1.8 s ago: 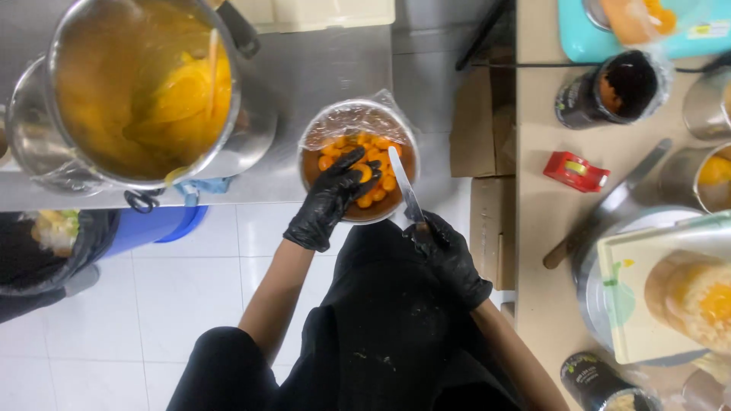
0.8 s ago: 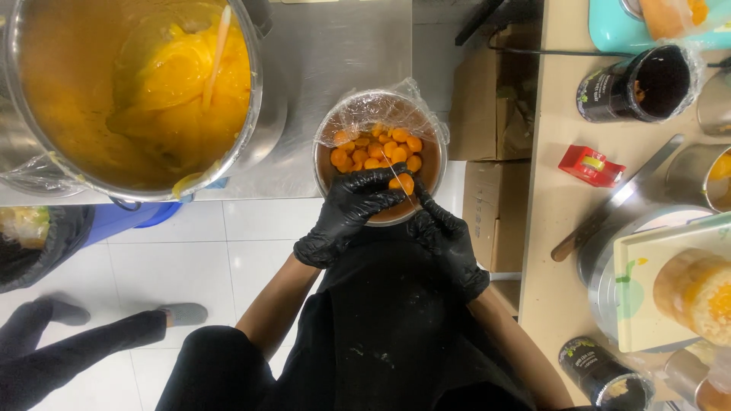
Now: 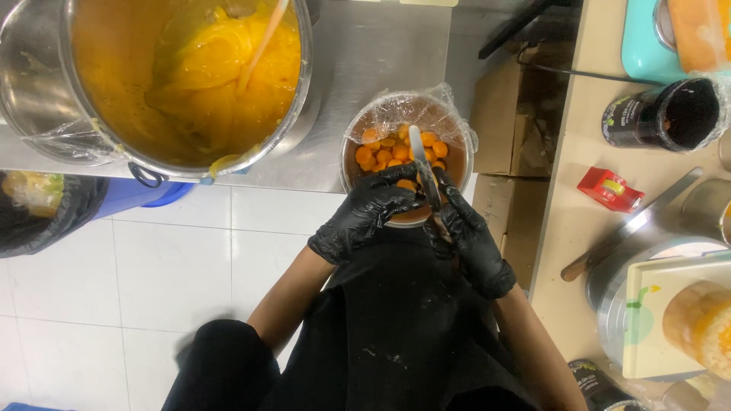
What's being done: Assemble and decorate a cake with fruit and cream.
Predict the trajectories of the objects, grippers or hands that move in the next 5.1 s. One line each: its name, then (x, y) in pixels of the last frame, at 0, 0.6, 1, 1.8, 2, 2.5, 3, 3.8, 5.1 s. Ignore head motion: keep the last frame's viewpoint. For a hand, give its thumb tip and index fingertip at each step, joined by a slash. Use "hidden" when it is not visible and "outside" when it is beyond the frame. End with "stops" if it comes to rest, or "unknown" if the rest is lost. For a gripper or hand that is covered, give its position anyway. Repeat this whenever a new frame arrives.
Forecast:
small knife with wooden handle: (427, 180) (423, 189) (416, 194) (569, 248) outside outside outside outside (627, 258)
small orange ball: (409, 186) (423, 186) (420, 194) (522, 249) (635, 301) outside outside outside (668, 289)
left hand: (403, 189)/(403, 170) (415, 199)/(419, 179) (392, 195)/(403, 183) (513, 247)/(521, 236) (645, 298)/(654, 285) outside outside outside (658, 289)/(663, 246)
right hand: (438, 218)/(439, 189) (426, 226)/(433, 197) (422, 237)/(430, 191) (523, 257)/(543, 248) (682, 325)/(700, 322) outside outside outside (633, 309)/(628, 286)

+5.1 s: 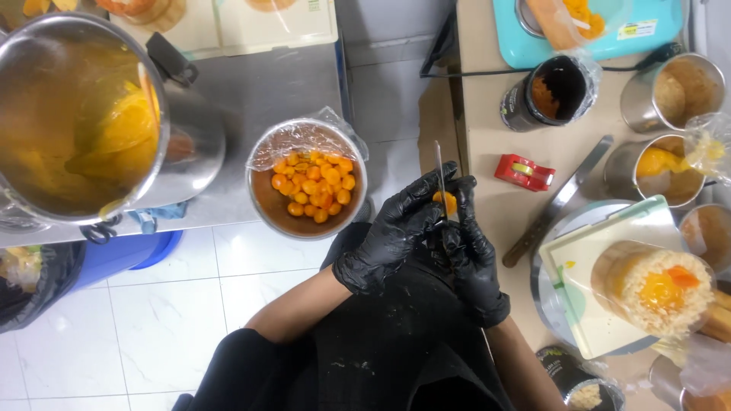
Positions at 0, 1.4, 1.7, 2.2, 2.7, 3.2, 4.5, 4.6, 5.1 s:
small knife with wooden handle: (443, 192) (657, 268) (646, 259) (658, 266) (661, 262) (569, 233) (213, 80) (198, 74) (189, 80)
small orange ball: (445, 203) (621, 258) (605, 259) (598, 262) (600, 261) (638, 213) hidden hidden hidden
small orange ball: hidden hidden hidden hidden hidden hidden (195, 75) (186, 70) (180, 68)
left hand: (442, 206)/(438, 169) (627, 255)/(640, 257) (609, 258)/(613, 259) (603, 267)/(609, 266) (613, 265)/(621, 266) (460, 42)/(473, 29) (194, 78)/(192, 67) (182, 76)/(180, 59) (183, 82)/(170, 54)
right hand: (452, 232)/(452, 215) (609, 267)/(627, 273) (599, 265)/(622, 271) (611, 266)/(640, 279) (619, 267)/(657, 281) (539, 251)/(548, 228) (225, 106)/(223, 84) (210, 101)/(211, 74) (198, 115)/(201, 77)

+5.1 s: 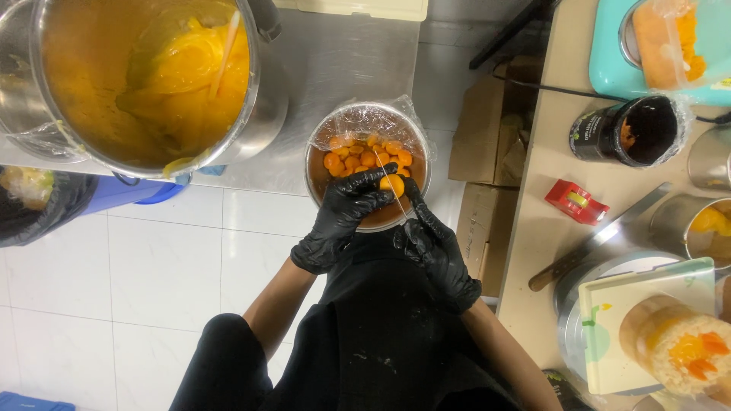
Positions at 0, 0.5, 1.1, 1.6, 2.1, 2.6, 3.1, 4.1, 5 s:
small knife with wooden handle: (396, 196) (391, 191) (395, 192) (396, 202) (398, 197) (378, 196) (486, 201) outside outside
small orange ball: (392, 185) (396, 189) (391, 185) (393, 193) (395, 201) (380, 208) (445, 227) outside outside
left hand: (394, 201)/(382, 167) (399, 208)/(398, 178) (390, 203)/(393, 182) (389, 207)/(391, 188) (377, 208)/(378, 185) (371, 210)/(373, 192) (447, 234)/(444, 208) outside outside
right hand: (401, 237)/(406, 193) (399, 237)/(411, 177) (409, 223)/(408, 190) (403, 229)/(404, 199) (414, 229)/(394, 211) (411, 236)/(393, 208) (449, 236)/(473, 214) outside (718, 376)/outside

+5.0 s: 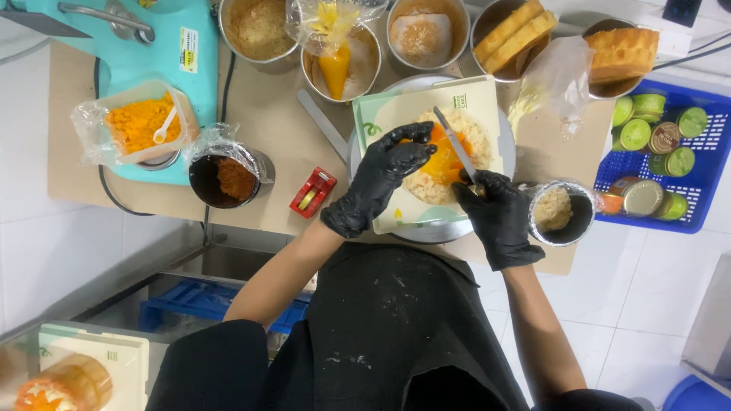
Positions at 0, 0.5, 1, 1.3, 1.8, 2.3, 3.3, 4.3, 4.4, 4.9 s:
small knife with wooden handle: (459, 148) (455, 150) (440, 149) (472, 142) (431, 176) (423, 181) (497, 150) (485, 162) (471, 162) (444, 164)
small orange ball: (407, 142) (355, 146) (355, 150) (389, 164) (428, 176) (425, 186) (439, 193) (367, 210) (374, 208) (422, 192)
left hand: (421, 149)/(422, 129) (356, 149)/(354, 118) (357, 155)/(351, 127) (389, 172)/(384, 145) (428, 189)/(419, 163) (424, 198)/(419, 176) (422, 203)/(422, 181) (361, 211)/(360, 198) (368, 212)/(366, 193) (429, 208)/(431, 187)
right hand: (452, 188)/(468, 179) (453, 186)/(470, 182) (453, 184)/(466, 145) (457, 189)/(472, 154) (446, 223)/(445, 195) (438, 222)/(437, 189) (455, 197)/(466, 181) (462, 195)/(473, 188) (453, 194)/(464, 186) (447, 196)/(458, 197)

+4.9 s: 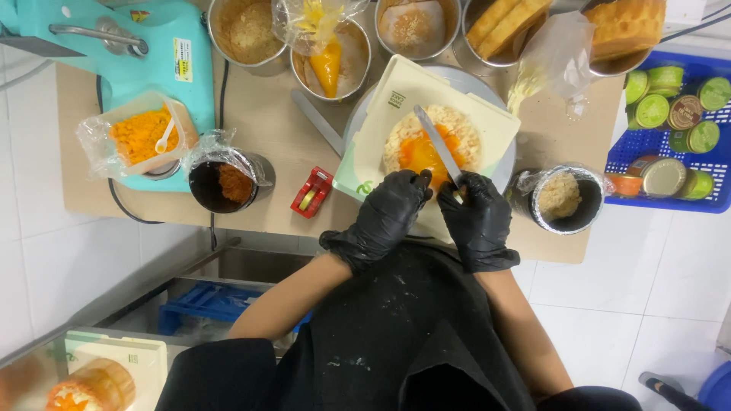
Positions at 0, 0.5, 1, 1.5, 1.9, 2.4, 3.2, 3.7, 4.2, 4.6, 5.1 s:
small knife with wooden handle: (441, 150) (439, 157) (433, 157) (650, 158) (527, 162) (507, 162) (441, 127) (450, 127) (450, 134) (551, 111) (526, 190)
left hand: (429, 195)/(429, 173) (431, 189)/(423, 159) (433, 190)/(415, 155) (351, 166)/(346, 145) (359, 208)/(341, 192) (327, 203)/(308, 194) (437, 177)/(423, 173) (434, 183)/(422, 176) (438, 182)/(423, 176) (385, 181)/(371, 159) (362, 205)/(370, 210)
right hand: (446, 181)/(457, 182) (444, 187)/(461, 179) (439, 185)/(452, 159) (584, 182)/(586, 159) (511, 201)/(534, 171) (494, 196)/(512, 176) (444, 170)/(461, 120) (443, 178)/(470, 130) (443, 178)/(471, 134) (518, 153)/(550, 130) (501, 217)/(508, 205)

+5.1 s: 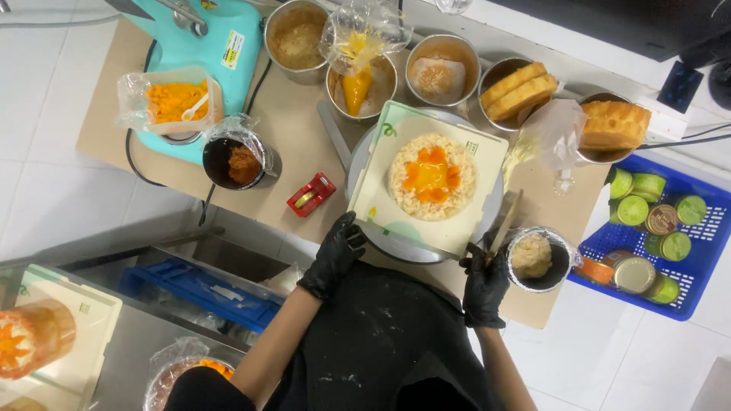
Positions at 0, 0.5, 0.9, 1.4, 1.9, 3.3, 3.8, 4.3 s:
small knife with wooden handle: (503, 231) (537, 172) (550, 194) (529, 196) (209, 298) (186, 299) (224, 187) hidden
steel bowl of orange balls with cling film: (185, 380) (185, 380) (185, 380) (185, 380) (185, 380) outside (237, 319) (237, 209)
crumb-topped cake on square board: (432, 177) (450, 174) (448, 168) (416, 225) outside (87, 406) outside outside
round metal cake turntable: (425, 185) (436, 182) (432, 171) stops
black can of brown topping: (240, 160) (240, 160) (240, 160) (240, 160) (240, 160) (240, 160) (217, 175) (211, 175)
left hand: (351, 214)/(357, 222) (377, 248)/(382, 241) (392, 227)/(381, 218) (384, 288)/(383, 265) outside/(188, 410) outside (231, 354)/(245, 351) (224, 246)/(238, 243)
right hand: (476, 250)/(484, 241) (523, 187)/(526, 179) (528, 196)/(533, 189) (502, 215)/(503, 201) (225, 337)/(224, 320) (191, 303)/(182, 298) (234, 196)/(245, 185) (255, 187)/(245, 170)

